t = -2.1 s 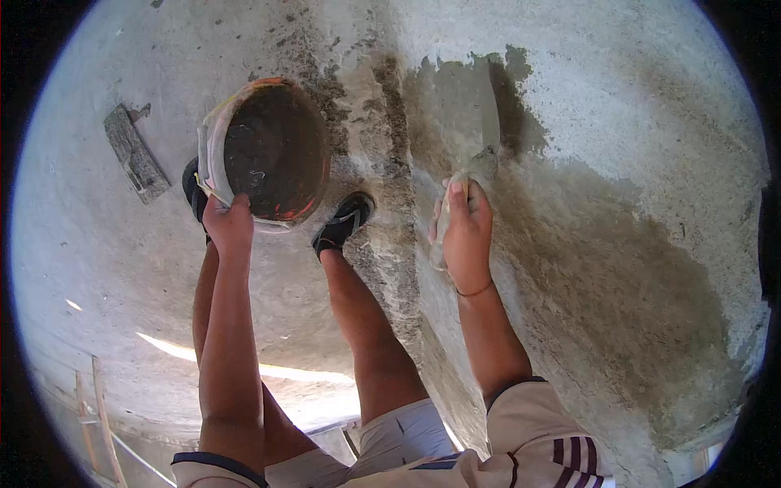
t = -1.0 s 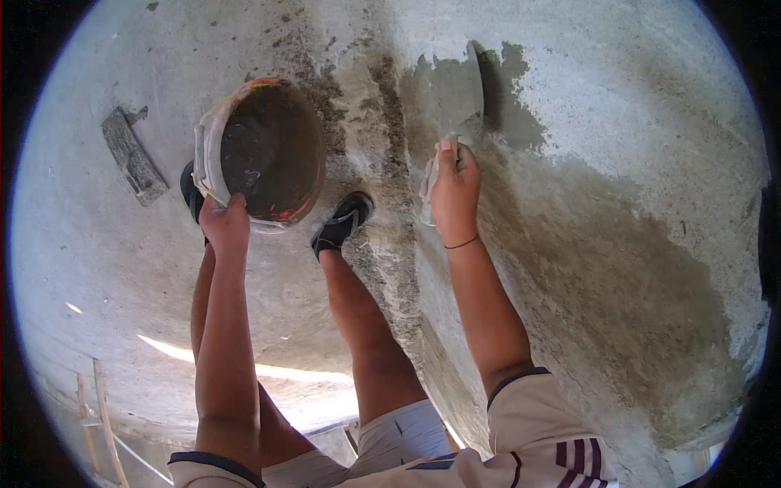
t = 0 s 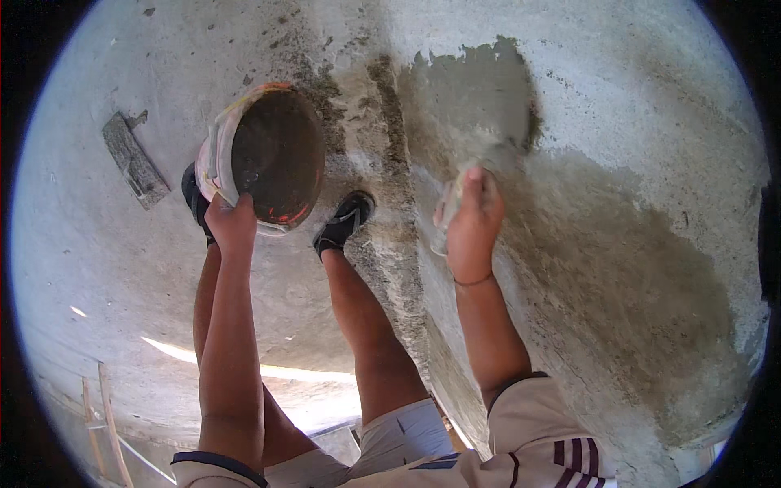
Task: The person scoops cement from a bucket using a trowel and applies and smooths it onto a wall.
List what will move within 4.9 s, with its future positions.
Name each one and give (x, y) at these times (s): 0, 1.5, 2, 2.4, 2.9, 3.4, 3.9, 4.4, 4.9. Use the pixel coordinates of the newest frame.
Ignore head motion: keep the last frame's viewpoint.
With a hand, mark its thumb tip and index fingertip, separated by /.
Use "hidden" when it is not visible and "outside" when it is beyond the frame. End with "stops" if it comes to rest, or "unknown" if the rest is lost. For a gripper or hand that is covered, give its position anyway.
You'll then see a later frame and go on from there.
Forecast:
orange cement bucket: (261, 159) (265, 156) (265, 155) (268, 156) (270, 178) (266, 204) (261, 212) (274, 218) (288, 173)
pointed cement trowel: (498, 140) (453, 122) (408, 142) (493, 144) (331, 217) (287, 191) (278, 187) (318, 193) (386, 185)
left hand: (242, 195)/(239, 184) (243, 191)/(238, 182) (246, 190)/(239, 182) (248, 189)/(239, 178) (235, 226)/(228, 209) (232, 267)/(226, 255) (236, 279)/(227, 261) (250, 283)/(241, 263) (254, 228)/(248, 211)
right hand: (475, 169)/(456, 180) (437, 141)/(429, 151) (400, 171)/(407, 172) (449, 170)/(441, 172) (352, 251)/(359, 233) (317, 241)/(320, 230) (316, 241)/(319, 214) (348, 242)/(356, 212) (392, 244)/(410, 217)

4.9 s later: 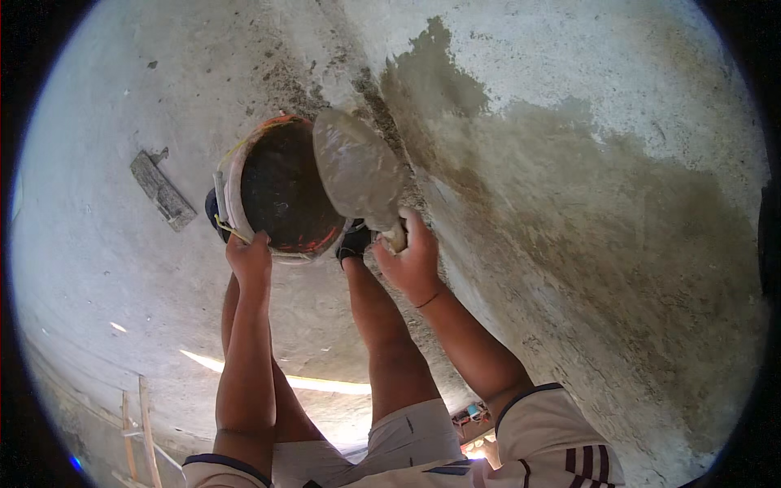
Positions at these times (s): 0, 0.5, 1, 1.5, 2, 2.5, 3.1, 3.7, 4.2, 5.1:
pointed cement trowel: (366, 183) (462, 164) (488, 174) (486, 175) (492, 173) (500, 172) (474, 178) (474, 180) (488, 181) (494, 170)
left hand: (261, 237)/(256, 223) (265, 222)/(261, 213) (269, 220)/(267, 212) (271, 219)/(267, 213) (270, 219)/(267, 213) (270, 220)/(267, 214) (272, 220)/(267, 215) (271, 219)/(269, 213) stops
right hand: (380, 238)/(394, 210) (437, 218)/(443, 217) (465, 226)/(455, 221) (456, 224)/(450, 216) (461, 228)/(450, 219) (466, 225)/(452, 217) (441, 222)/(433, 220) (445, 225)/(437, 223) (456, 232)/(452, 237) (447, 220)/(447, 224)

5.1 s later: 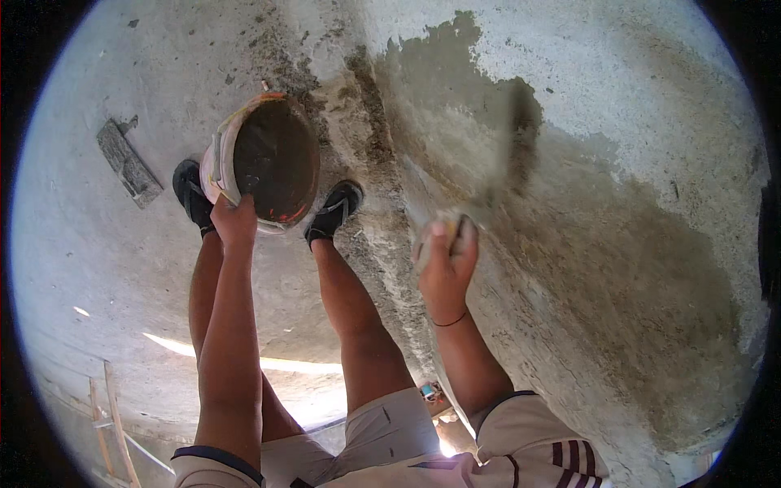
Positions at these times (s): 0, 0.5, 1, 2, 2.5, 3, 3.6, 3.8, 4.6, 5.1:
pointed cement trowel: (497, 177) (524, 188) (556, 200) (524, 170) (498, 162) (503, 141) (556, 196) (475, 144) (494, 159) (485, 148)
right hand: (444, 222)/(441, 224) (456, 212)/(454, 217) (472, 214)/(466, 208) (488, 219)/(466, 211) (461, 205)/(447, 201) (464, 187)/(445, 185) (484, 210)/(468, 202) (450, 189)/(438, 189) (464, 211)/(449, 206) (449, 191)/(435, 185)

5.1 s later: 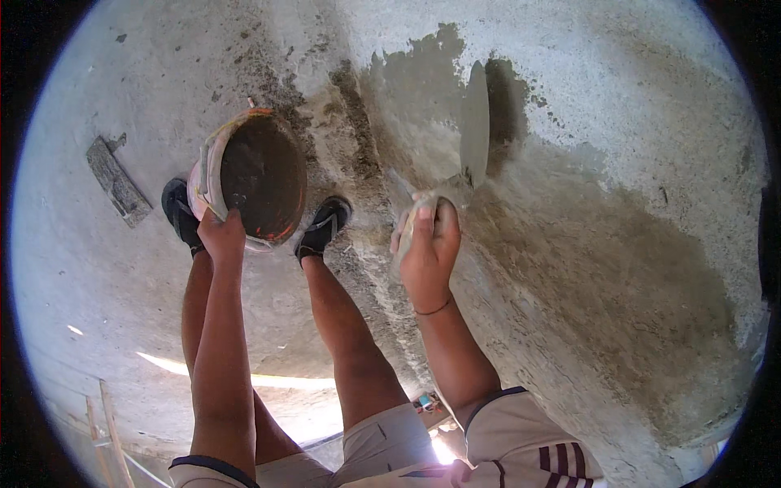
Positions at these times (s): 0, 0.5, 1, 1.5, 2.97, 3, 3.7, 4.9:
orange cement bucket: (249, 177) (249, 178) (248, 178) (247, 178) (245, 177) (243, 178) (233, 177) (235, 170)
pointed cement trowel: (470, 161) (463, 158) (524, 194) (586, 233) (482, 138) (473, 137) (248, 187) (253, 159)
left hand: (230, 209)/(225, 203) (229, 209)/(224, 202) (231, 209)/(225, 202) (230, 208)/(225, 198) (227, 208)/(219, 202) (226, 209)/(218, 203) (212, 213)/(208, 202) (206, 210)/(204, 200)
right hand: (435, 206)/(420, 201) (429, 203)/(421, 200) (455, 222)/(442, 206) (508, 240)/(488, 220) (406, 161)/(394, 155) (406, 160)/(392, 154) (273, 224)/(278, 218) (286, 200)/(289, 177)

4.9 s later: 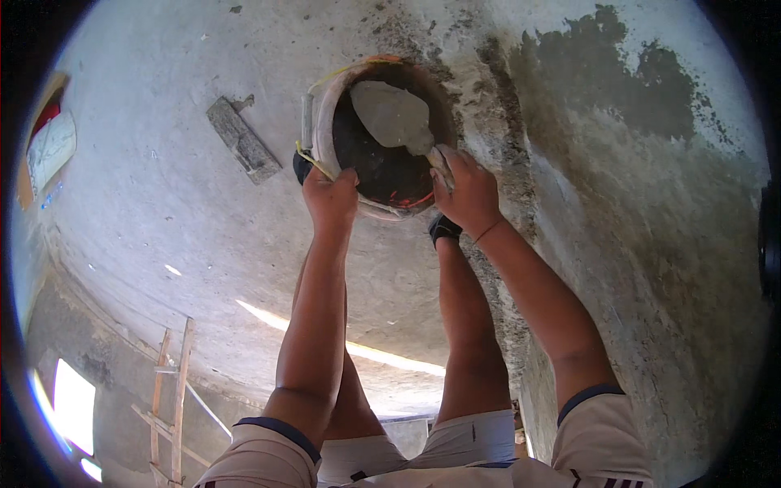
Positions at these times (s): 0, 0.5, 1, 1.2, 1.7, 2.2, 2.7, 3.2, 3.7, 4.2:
orange cement bucket: (383, 137) (387, 125) (383, 117) stops
pointed cement trowel: (404, 128) (443, 155) (583, 136) (599, 133) (613, 128) (634, 190) (624, 138) (603, 140) (596, 134) (610, 152)
left hand: (348, 173)/(346, 163) (350, 162)/(347, 154) (348, 151)/(343, 141) stops
right hand: (437, 174)/(443, 151) (460, 202)/(474, 178) (542, 185)/(544, 180) (561, 173)/(558, 169) (570, 160)/(555, 160) (575, 216)/(568, 215) (581, 181)/(575, 179) (560, 180)/(562, 181) (559, 180)/(559, 177) (570, 191)/(568, 191)

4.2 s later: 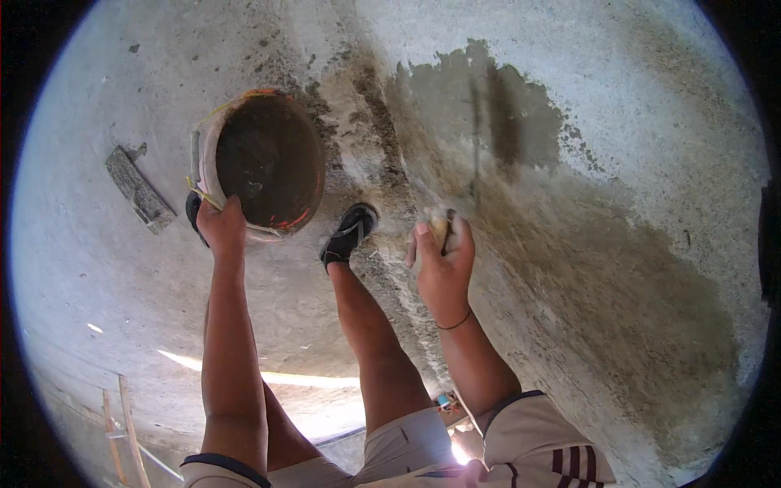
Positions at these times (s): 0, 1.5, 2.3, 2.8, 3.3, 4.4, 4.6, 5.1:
pointed cement trowel: (473, 177) (533, 234) (480, 157) (550, 171) (602, 191) (558, 143) (476, 140) (561, 204)
right hand: (433, 221)/(432, 219) (480, 257)/(462, 248) (457, 199)/(436, 205) (484, 220)/(468, 210) (516, 212)/(501, 202) (491, 177)/(477, 173) (444, 192)/(439, 189) (513, 257)/(500, 245)

